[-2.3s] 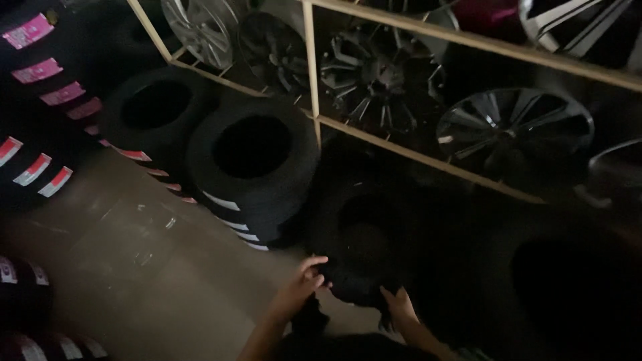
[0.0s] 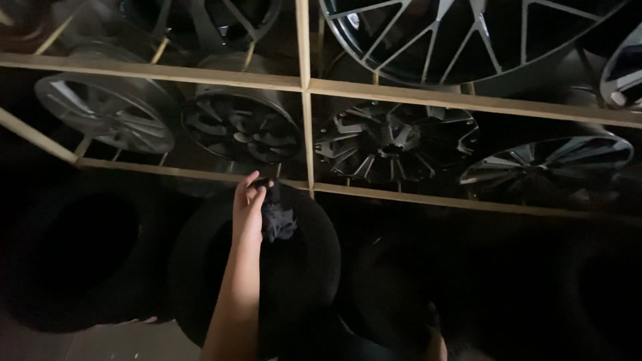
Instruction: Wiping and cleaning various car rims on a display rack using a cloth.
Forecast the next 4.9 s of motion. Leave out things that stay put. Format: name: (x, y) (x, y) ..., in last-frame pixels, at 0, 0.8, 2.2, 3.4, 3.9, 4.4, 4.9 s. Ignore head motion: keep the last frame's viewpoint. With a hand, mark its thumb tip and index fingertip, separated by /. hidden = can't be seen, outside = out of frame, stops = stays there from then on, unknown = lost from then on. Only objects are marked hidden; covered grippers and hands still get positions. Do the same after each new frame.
dark grey cloth: (278, 219) (321, 283) (319, 130) (321, 78) (315, 77) (319, 79) (318, 82)
black cloth: (433, 317) (393, 256) (422, 117) hidden (415, 58) (443, 149) hidden
left hand: (264, 187)/(256, 172) (279, 256)/(302, 226) (320, 68)/(318, 47) (337, 18)/(333, 13) (333, 14)/(332, 10) (338, 20)/(337, 20) (337, 16)/(335, 16)
right hand: (409, 360)/(422, 337) (420, 258)/(389, 247) (412, 130)/(418, 120) (386, 49)/(386, 41) (418, 67)/(416, 37) (433, 150)/(439, 148) (417, 58)/(419, 57)

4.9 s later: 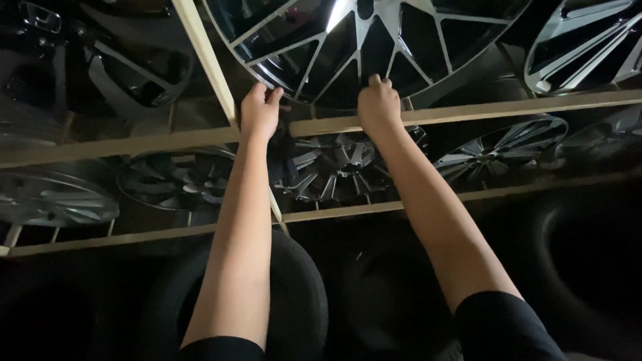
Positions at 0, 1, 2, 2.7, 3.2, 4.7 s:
dark grey cloth: (282, 154) (274, 163) (289, 175) (373, 312) (393, 322) (460, 173)
black cloth: hidden hidden (373, 326) (472, 324) (512, 168) (490, 165)
left hand: (281, 88)/(277, 87) (277, 95)/(272, 93) (285, 102)/(274, 95) (357, 275)/(353, 269) (383, 297)/(380, 292) (480, 138)/(476, 129)
right hand: (370, 102)/(370, 100) (410, 108)/(411, 101) (376, 311)/(370, 308) (481, 332)/(467, 327) (507, 178)/(519, 167) (482, 162)/(488, 162)

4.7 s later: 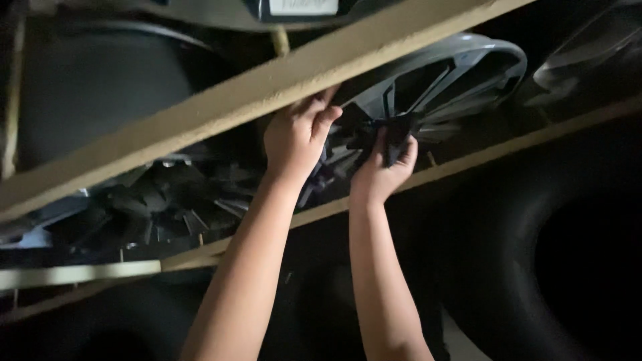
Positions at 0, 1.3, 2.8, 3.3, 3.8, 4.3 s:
dark grey cloth: (317, 180) (310, 165) (311, 196) (320, 280) (326, 346) outside
black cloth: (395, 136) (382, 138) (413, 354) (449, 353) (476, 352) (465, 333)
left hand: (338, 105)/(337, 81) (326, 106)/(330, 78) (335, 117)/(325, 96) (299, 343)/(301, 329) outside outside/(296, 356)
right hand: (381, 132)/(391, 131) (373, 132)/(381, 128) (400, 337)/(406, 320) unknown

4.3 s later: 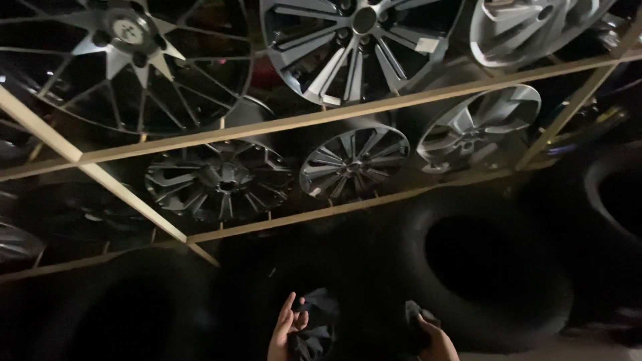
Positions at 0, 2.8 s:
dark grey cloth: (315, 323) (209, 36)
black cloth: (418, 323) (382, 110)
left hand: (292, 305)/(295, 288) outside
right hand: (432, 338)/(418, 324) (387, 119)/(384, 112)

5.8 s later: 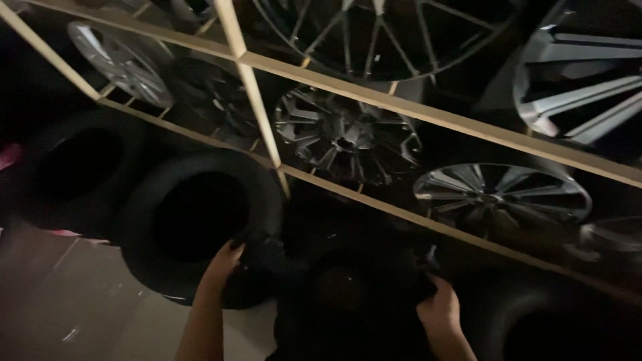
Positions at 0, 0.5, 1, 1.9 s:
dark grey cloth: (263, 257) (252, 250) (244, 243) hidden
black cloth: (423, 277) (421, 290) (434, 280) (623, 221)
left hand: (244, 246)/(234, 240) (246, 255)/(234, 242) (276, 260)/(272, 251) (307, 84)/(290, 74)
right hand: (433, 282)/(419, 275) (425, 319)/(424, 307) (431, 293)/(430, 301) (623, 240)/outside

